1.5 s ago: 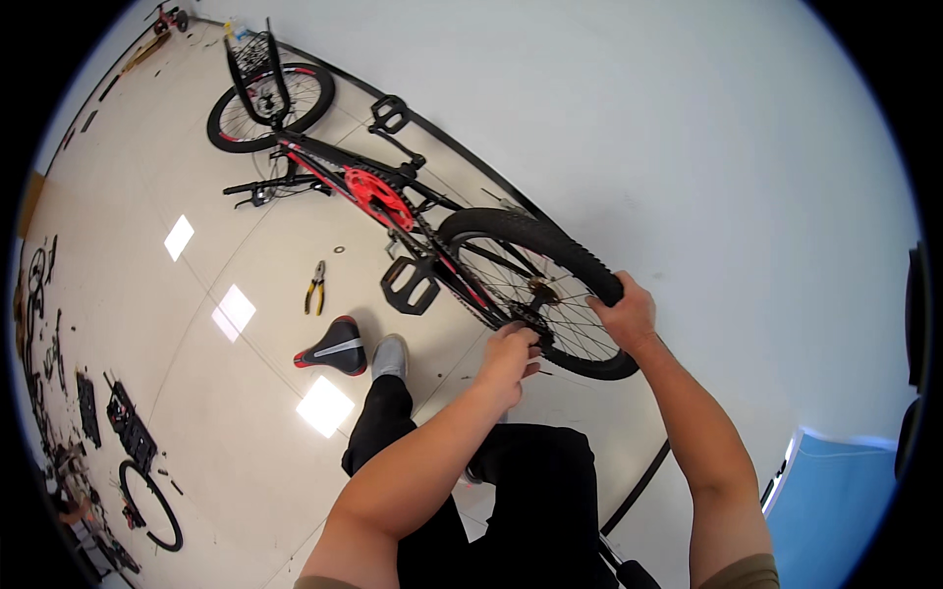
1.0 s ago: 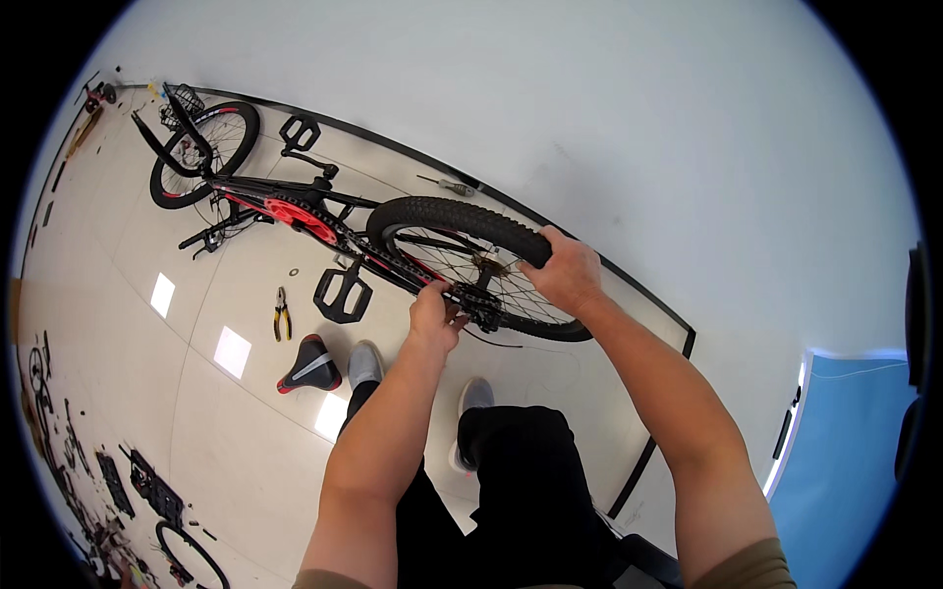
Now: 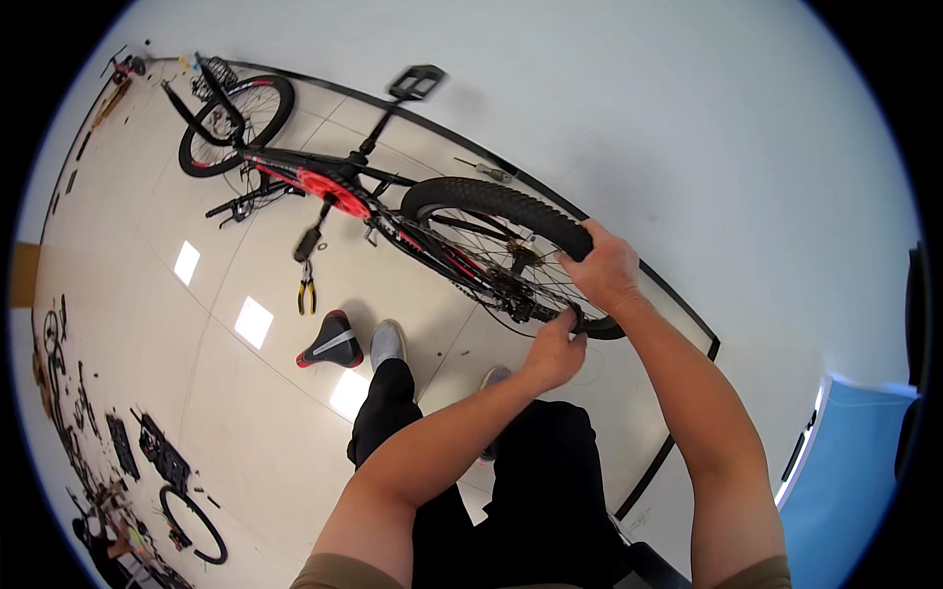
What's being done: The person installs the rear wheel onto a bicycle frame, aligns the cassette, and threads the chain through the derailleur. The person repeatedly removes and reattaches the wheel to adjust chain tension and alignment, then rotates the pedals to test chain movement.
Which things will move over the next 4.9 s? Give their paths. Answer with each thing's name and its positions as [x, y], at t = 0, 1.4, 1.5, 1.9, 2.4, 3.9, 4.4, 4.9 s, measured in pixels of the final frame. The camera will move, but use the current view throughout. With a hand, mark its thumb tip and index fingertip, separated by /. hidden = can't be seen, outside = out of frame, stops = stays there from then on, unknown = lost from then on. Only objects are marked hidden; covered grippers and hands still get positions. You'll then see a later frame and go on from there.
black knobby-tire rear wheel: [519, 258] [516, 258] [514, 258] [517, 258] [519, 260] [555, 264] [574, 277] [547, 262]
bicycle chain: [479, 289] [457, 274] [456, 274] [458, 273] [465, 273] [459, 256] [481, 260] [460, 246]
left hand: [581, 334]/[576, 313] [606, 348]/[600, 313] [603, 350]/[597, 313] [605, 353]/[593, 318] [605, 357]/[586, 307] [451, 245]/[466, 246] [477, 246]/[490, 252] [471, 231]/[466, 223]
right hand: [559, 256]/[579, 232] [571, 256]/[589, 238] [571, 255]/[588, 237] [573, 256]/[590, 238] [572, 255]/[590, 234] [562, 262]/[566, 248] stops

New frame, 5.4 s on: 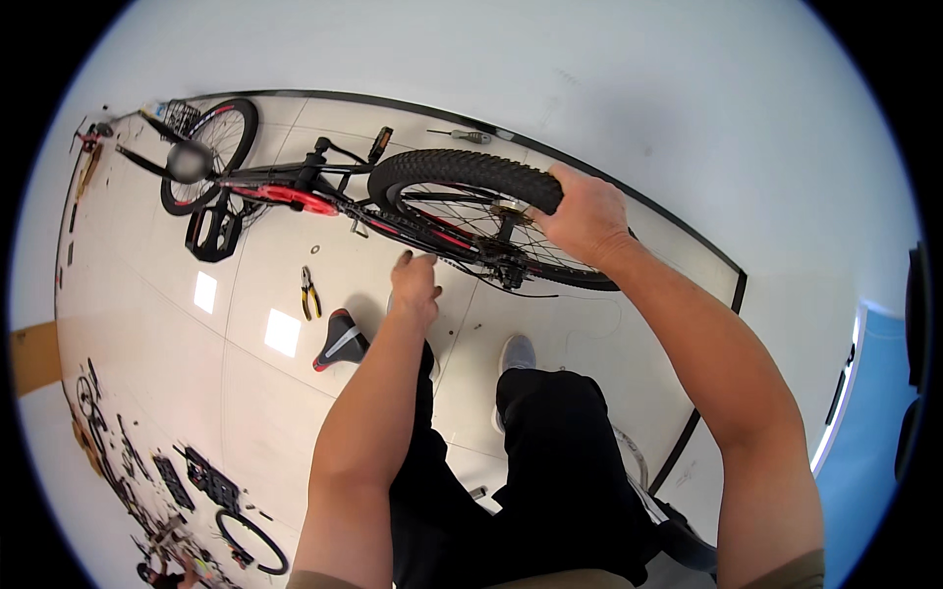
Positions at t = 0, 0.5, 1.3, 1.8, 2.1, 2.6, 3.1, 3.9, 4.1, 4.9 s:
black knobby-tire rear wheel: [501, 221] [509, 222] [513, 220] [500, 221] [474, 218] [484, 227] [481, 228] [494, 225] [504, 224] [504, 224]
bicycle chain: [420, 247] [458, 262] [468, 263] [459, 268] [437, 247] [452, 240] [439, 237] [454, 243] [457, 237] [451, 251]
left hand: [435, 255]/[420, 251] [490, 272]/[505, 271] [511, 281]/[518, 282] [485, 281]/[482, 278] [478, 270]/[491, 254] [474, 257]/[480, 251] [468, 260]/[473, 247] [508, 295]/[510, 263] [503, 291]/[504, 253] [505, 297]/[480, 264]
right hand: [538, 212]/[552, 188] [542, 210]/[558, 185] [543, 207]/[559, 185] [534, 211]/[547, 189] [528, 219]/[538, 199] [532, 221]/[530, 204] [533, 221]/[533, 205] [559, 226]/[578, 180] [579, 286]/[588, 266] [497, 292]/[490, 294]

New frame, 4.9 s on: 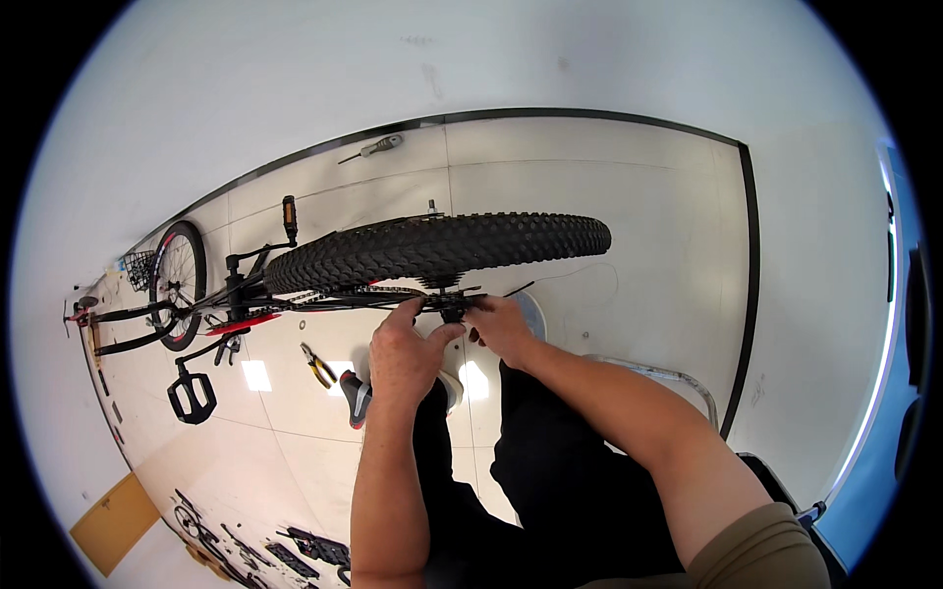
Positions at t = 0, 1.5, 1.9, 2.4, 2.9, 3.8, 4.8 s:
bicycle chain: [390, 299] [392, 293] [398, 289] [385, 287] [337, 312] [283, 341] [251, 350]
left hand: [458, 330]/[421, 303] [312, 359]/[314, 341] [278, 383]/[281, 369] [321, 363]/[323, 346] [353, 318]/[367, 306] [208, 351]/[217, 323] [198, 363]/[197, 341]
right hand: [463, 311]/[460, 313] [493, 305]/[485, 276] [501, 284]/[499, 265] [452, 285]/[455, 276] [392, 318]/[397, 305] [331, 330]/[331, 320] [287, 353]/[274, 337]

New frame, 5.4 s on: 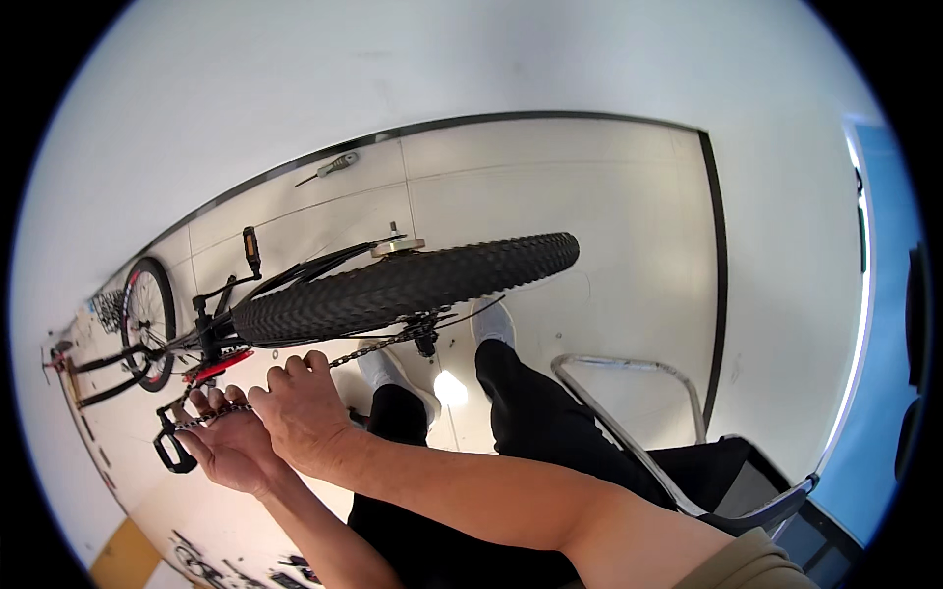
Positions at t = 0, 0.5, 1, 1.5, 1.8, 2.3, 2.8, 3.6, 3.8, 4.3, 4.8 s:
bicycle chain: [280, 390] [270, 397] [256, 407] [256, 408] [255, 398] [263, 415] [263, 371] [245, 356] stops
left hand: [178, 432]/[179, 400] [167, 401]/[170, 403] [138, 406]/[149, 403] [140, 410]/[150, 404] [144, 405]/[156, 405] [169, 396]/[179, 386] [148, 371]/[154, 362] [170, 368]/[178, 370] [178, 361]/[187, 367] [171, 367]/[182, 364] [172, 371]/[181, 370]
right hand: [276, 417]/[273, 408] [266, 431]/[265, 412] [273, 428]/[275, 410] [260, 442]/[262, 426] [237, 463]/[231, 446] [295, 427]/[291, 414] [309, 386]/[300, 370] [309, 356]/[300, 341] [311, 347]/[302, 335] [304, 346]/[295, 337] [297, 350]/[287, 345]

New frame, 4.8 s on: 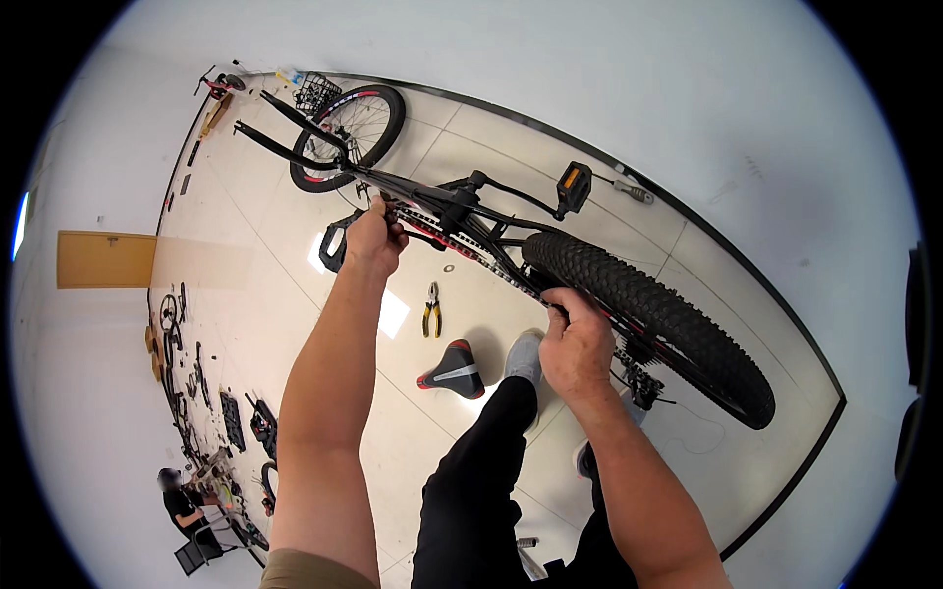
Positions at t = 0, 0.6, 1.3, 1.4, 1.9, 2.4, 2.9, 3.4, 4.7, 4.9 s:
bicycle chain: [483, 259] [481, 253] [480, 253] [481, 253] [483, 254] [512, 284] [515, 283] [510, 289] [403, 227] [409, 229]
red crankset with black pedals: [438, 231] [438, 231] [438, 231] [438, 231] [439, 235] [449, 237] [457, 239] [455, 240] [437, 229] [438, 232]
left hand: [377, 197]/[389, 205] [376, 191]/[392, 200] [383, 189]/[394, 205] [388, 190]/[395, 207] [391, 202]/[390, 209] [416, 212]/[397, 204] [414, 208]/[394, 208] [403, 208]/[392, 204] [388, 205]/[369, 199] [386, 202]/[376, 199]
right hand: [553, 310]/[547, 296] [558, 305]/[553, 293] [557, 304]/[554, 293] [559, 304]/[555, 292] [552, 309]/[552, 289] [473, 404]/[474, 378] [468, 408]/[462, 386] [462, 417]/[460, 400] [465, 427]/[469, 407] [454, 430]/[465, 400]

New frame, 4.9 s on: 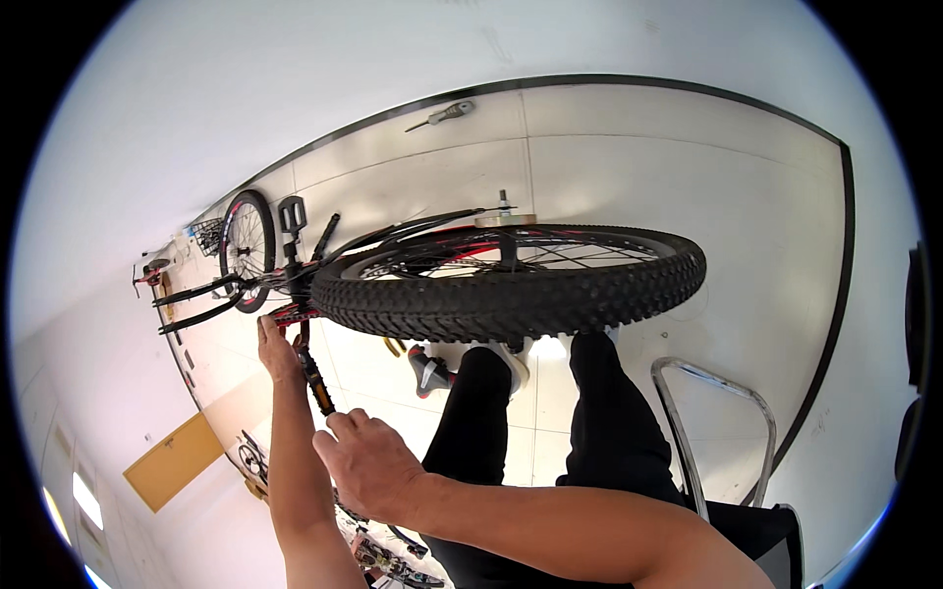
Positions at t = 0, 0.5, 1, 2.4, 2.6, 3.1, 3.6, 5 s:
bicycle chain: [298, 312] [307, 315] [325, 318] [313, 317] [308, 317] [295, 319] [301, 320] [303, 320]
left hand: [262, 315]/[263, 311] [260, 319]/[271, 311] [314, 325]/[328, 306] [318, 305]/[336, 277] [328, 302]/[343, 274] [365, 300]/[389, 286] [410, 301]/[423, 283] [437, 287]/[453, 265]
right hand: [346, 469]/[336, 447] [356, 460]/[342, 443] [340, 453]/[324, 427] [340, 450]/[331, 429] [342, 453]/[334, 433] [343, 458]/[333, 434] [343, 446]/[334, 431] [546, 304]/[544, 287]

